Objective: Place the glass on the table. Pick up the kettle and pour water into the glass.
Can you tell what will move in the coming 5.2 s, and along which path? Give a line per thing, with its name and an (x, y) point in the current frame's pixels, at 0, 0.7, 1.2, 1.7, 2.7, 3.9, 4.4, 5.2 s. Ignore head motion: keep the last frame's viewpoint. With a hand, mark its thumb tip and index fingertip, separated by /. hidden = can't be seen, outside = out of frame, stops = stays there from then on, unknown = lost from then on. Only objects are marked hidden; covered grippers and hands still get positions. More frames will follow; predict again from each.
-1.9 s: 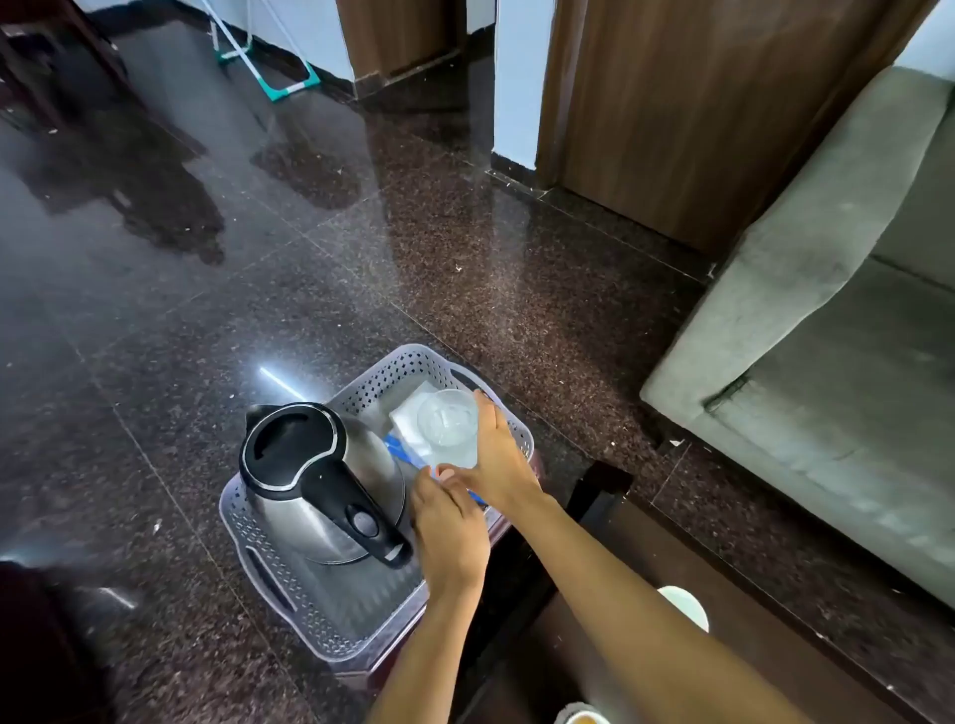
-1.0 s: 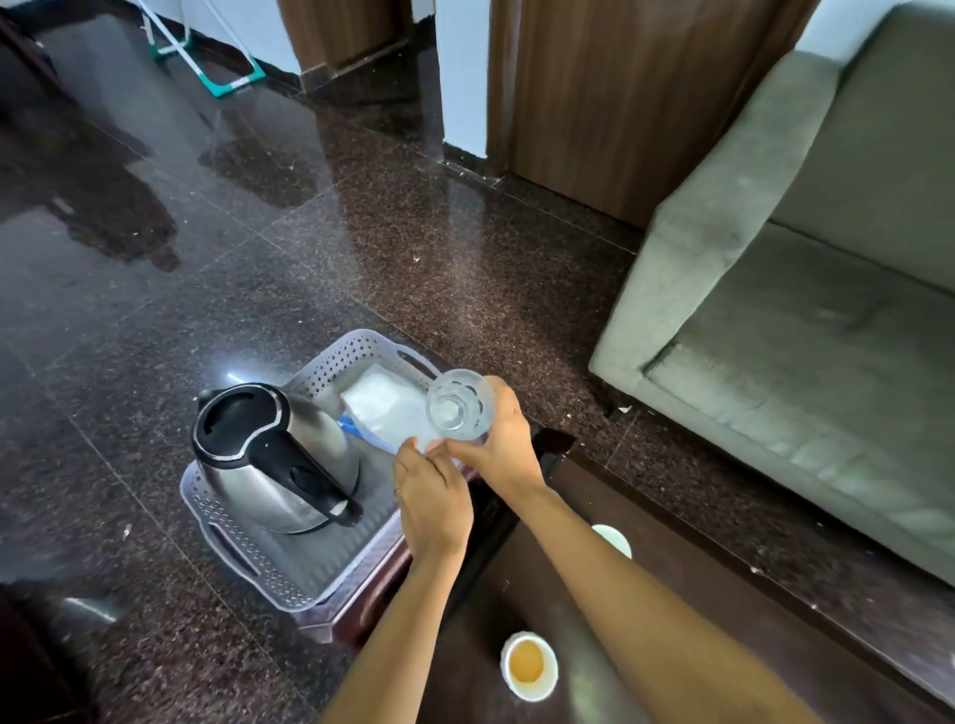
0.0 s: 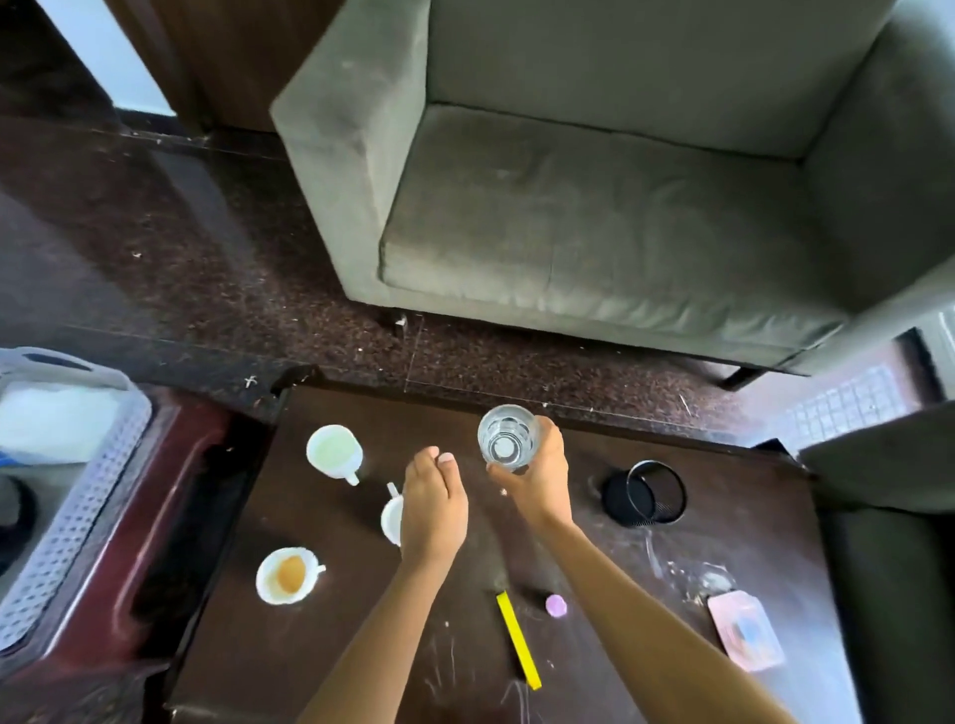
clear drinking glass: (507, 437) (534, 472) stops
steel kettle with black handle: (12, 519) (12, 519) (12, 519) (12, 519) (15, 499) (310, 371) (513, 472) (615, 550)
left hand: (439, 457)/(436, 457) (494, 490)/(489, 489) (441, 463)/(439, 460) (80, 463)/(124, 469) outside (85, 434)/(116, 440) (394, 463)/(400, 460) (548, 532)/(558, 536)
right hand: (489, 468)/(520, 427) (516, 500)/(548, 463) (486, 462)/(518, 419) (165, 431)/(196, 382) outside (239, 323)/(277, 412) (590, 457)/(574, 544) (714, 508)/(707, 599)

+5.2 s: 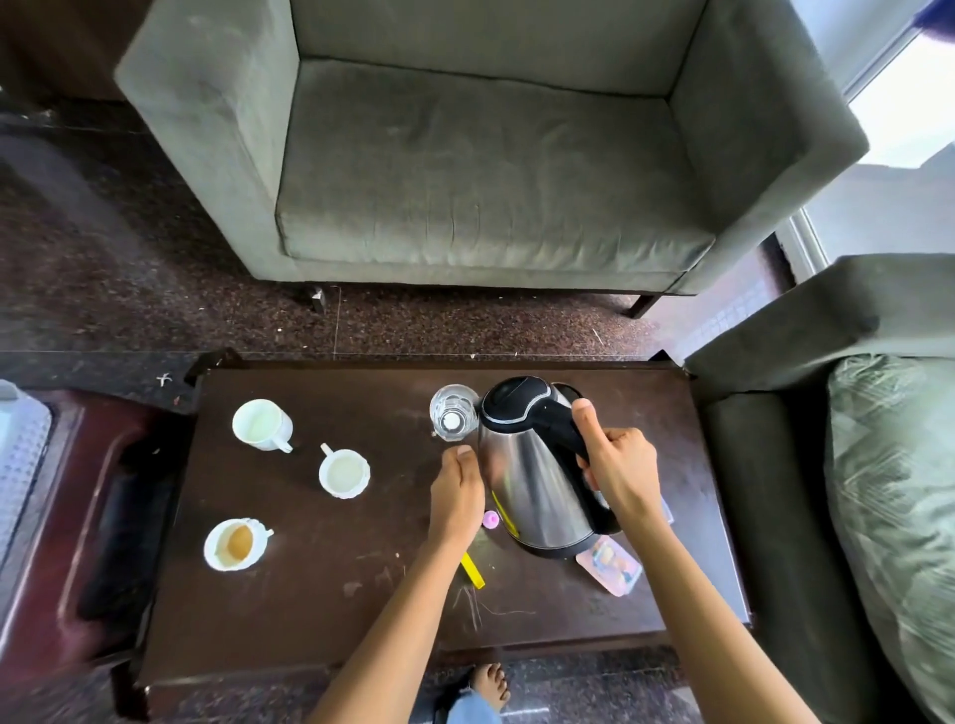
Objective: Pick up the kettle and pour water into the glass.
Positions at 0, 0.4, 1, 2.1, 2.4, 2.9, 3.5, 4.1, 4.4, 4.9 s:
steel kettle with black handle: (539, 466) (541, 466) (547, 453) (559, 446) (562, 445) (567, 443) (565, 441) (561, 442) (559, 448) (557, 453)
left hand: (463, 452)/(475, 455) (471, 452)/(487, 459) (464, 441)/(481, 447) (461, 436)/(481, 443) (465, 438)/(487, 443) (473, 438)/(494, 444) (474, 433)/(499, 446) (473, 436)/(495, 443) stops
right hand: (581, 401)/(585, 472) (548, 372)/(562, 443) (514, 338)/(537, 406) (500, 323)/(532, 393) (505, 322)/(538, 393) (509, 320)/(544, 384) (506, 318)/(548, 373) (507, 323)/(548, 382) (511, 329)/(546, 392) (517, 338)/(552, 387)

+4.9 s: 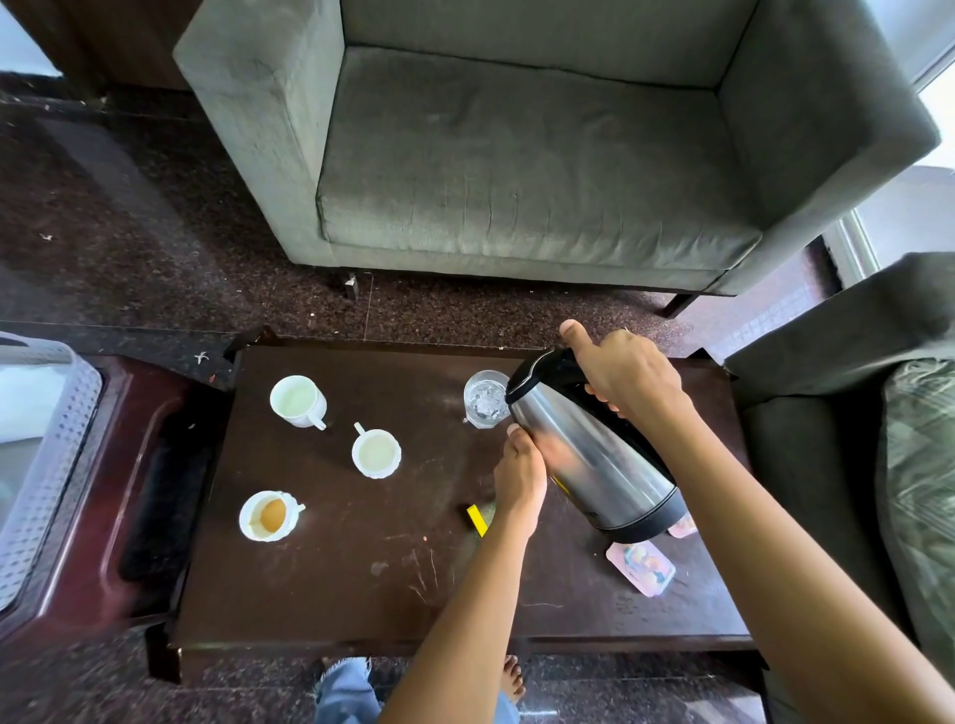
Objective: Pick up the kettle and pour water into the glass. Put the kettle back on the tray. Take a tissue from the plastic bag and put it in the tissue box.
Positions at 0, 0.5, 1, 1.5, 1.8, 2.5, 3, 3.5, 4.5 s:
steel kettle with black handle: (592, 445) (592, 447) (549, 451) (351, 392) (136, 387) outside outside outside outside
clear plastic bag with blue zipper: (27, 403) (27, 403) (27, 403) (27, 403) (27, 403) (27, 403) (27, 403) (5, 401) (92, 356)
white paper tissues: (27, 399) (27, 399) (27, 399) (27, 399) (27, 399) (27, 399) (27, 399) (2, 396) (116, 346)
left hand: (511, 423)/(526, 433) (507, 425)/(521, 431) (476, 432)/(487, 437) (178, 439)/(198, 420) outside outside outside outside (6, 450)/(22, 447)
right hand: (564, 319)/(595, 373) (576, 325)/(599, 391) (616, 404)/(598, 483) (390, 379)/(357, 452) (78, 347)/(40, 453) outside outside (31, 434)/(28, 408) (81, 427)/(77, 428)

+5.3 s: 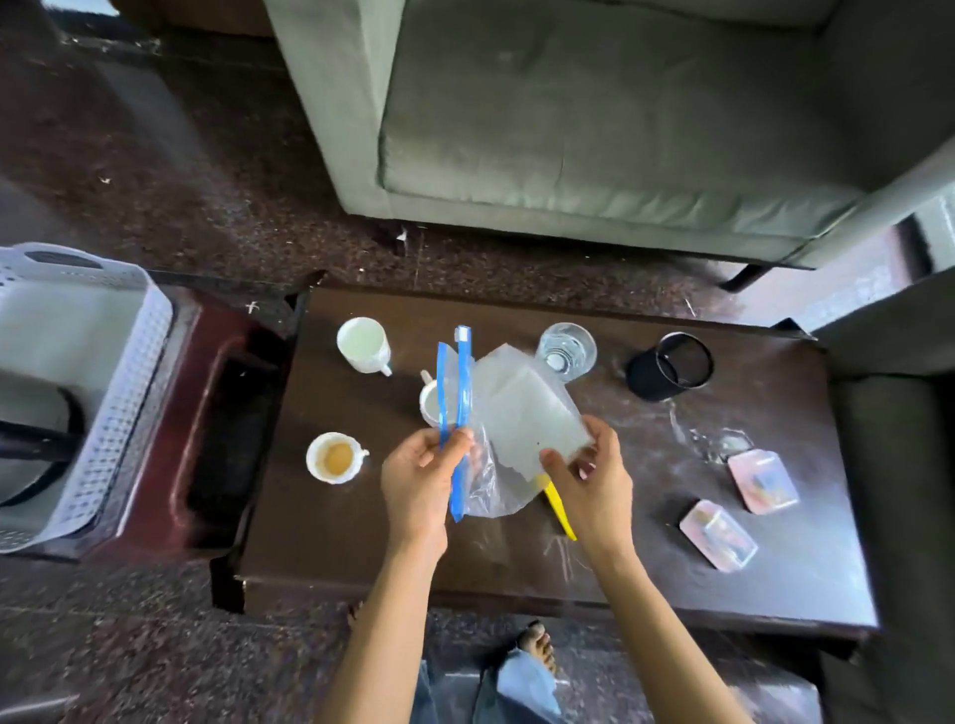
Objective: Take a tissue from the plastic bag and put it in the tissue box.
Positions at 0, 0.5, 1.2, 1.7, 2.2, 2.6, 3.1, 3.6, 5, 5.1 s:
clear plastic bag with blue zipper: (507, 428) (488, 474) (468, 495) (470, 515) (464, 501) (468, 506) (473, 506) (481, 495) (469, 495) (463, 495)
white paper tissues: (530, 411) (464, 456) (448, 491) (443, 494) (434, 488) (436, 491) (439, 498) (448, 482) (473, 488) (475, 488)
left hand: (467, 427)/(464, 434) (480, 474)/(493, 471) (498, 523)/(498, 521) (419, 496)/(398, 483) (409, 482)/(414, 479) (412, 475)/(419, 468) (426, 477)/(436, 467) (425, 473)/(433, 464) (406, 462)/(414, 460) (401, 465)/(414, 465)
right hand: (547, 451)/(579, 420) (494, 472)/(512, 449) (498, 513)/(491, 517) (466, 525)/(479, 498) (461, 514)/(455, 489) (457, 503)/(468, 470) (469, 511)/(462, 484) (468, 482)/(478, 452) unknown

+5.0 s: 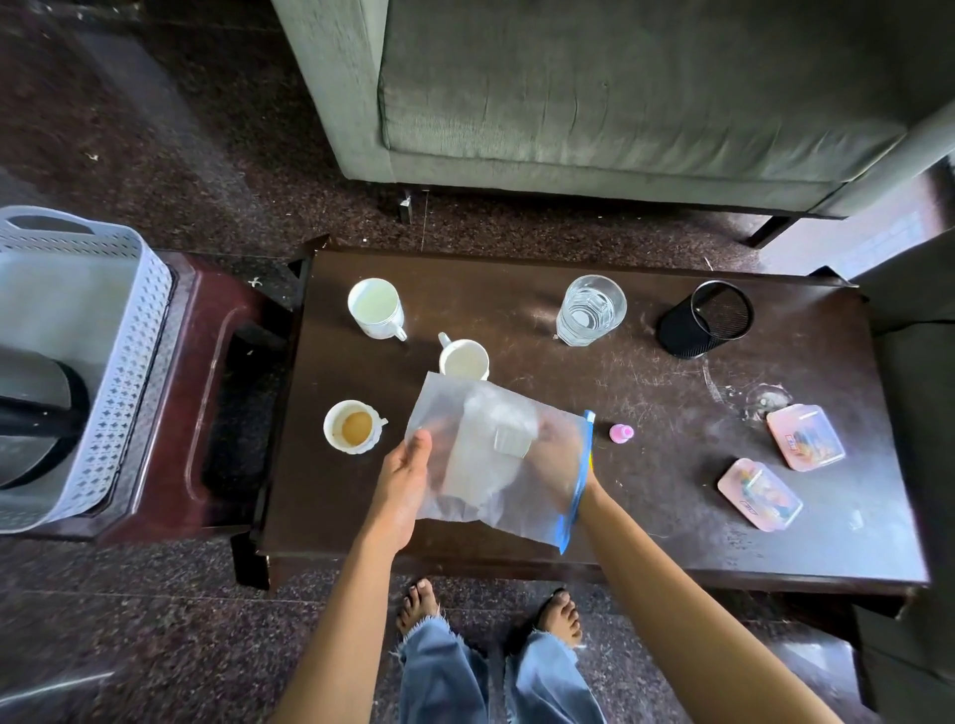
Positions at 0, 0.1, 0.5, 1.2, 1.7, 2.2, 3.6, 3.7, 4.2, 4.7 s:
clear plastic bag with blue zipper: (497, 460) (491, 460) (474, 472) (465, 467) stops
white paper tissues: (504, 451) (506, 451) (611, 435) (524, 369) (561, 376) (557, 365) (701, 322) (712, 321) (731, 313) (745, 304)
left hand: (430, 427)/(438, 425) (425, 431)/(437, 431) (416, 454)/(410, 460) (527, 371)/(545, 371) (513, 349)/(529, 348) (540, 328)/(566, 347) (657, 288)/(683, 300) (659, 282)/(684, 294) (701, 286)/(726, 292) (736, 286)/(761, 282)

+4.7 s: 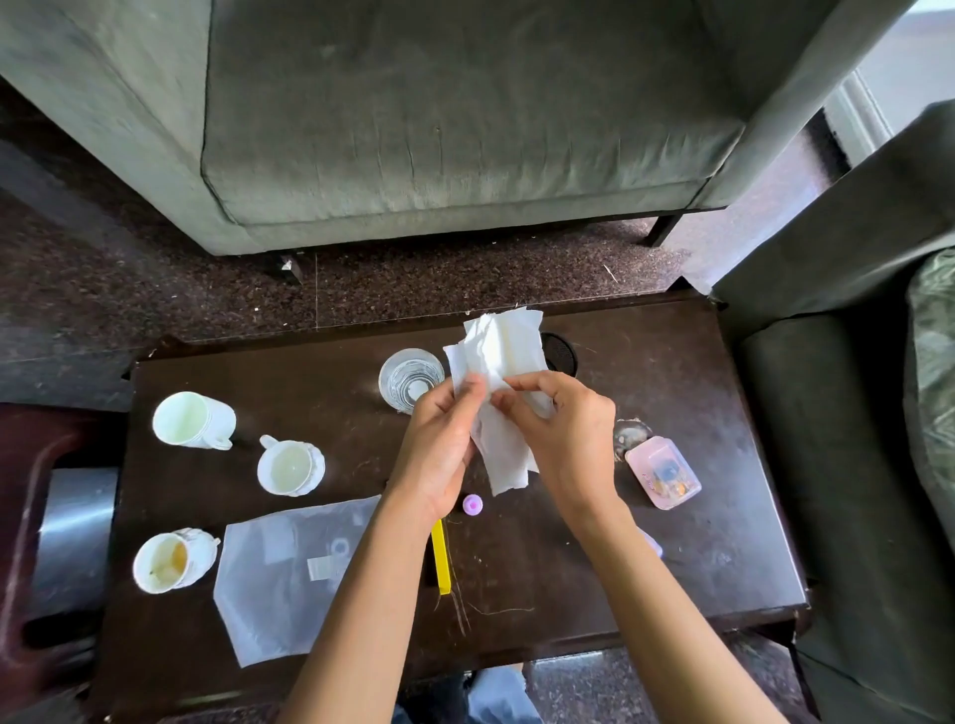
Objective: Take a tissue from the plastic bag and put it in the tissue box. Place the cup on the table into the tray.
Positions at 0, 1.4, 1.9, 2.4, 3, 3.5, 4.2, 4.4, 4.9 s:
white paper tissues: (498, 391) (531, 370) (549, 343) (549, 352) stops
left hand: (482, 376)/(503, 370) (505, 368)/(502, 371) (524, 355)/(523, 355) (522, 368)/(518, 375) (532, 365)/(521, 357) (523, 372)/(509, 362) (425, 527)/(416, 510) (403, 544)/(392, 527) (323, 591)/(307, 543)
right hand: (499, 389)/(507, 381) (564, 388)/(569, 382) (559, 358)/(561, 357) (560, 373)/(570, 373) (558, 364)/(576, 356) (559, 371)/(579, 353) (483, 542)/(489, 524) (467, 554)/(471, 538) (389, 574)/(380, 532)

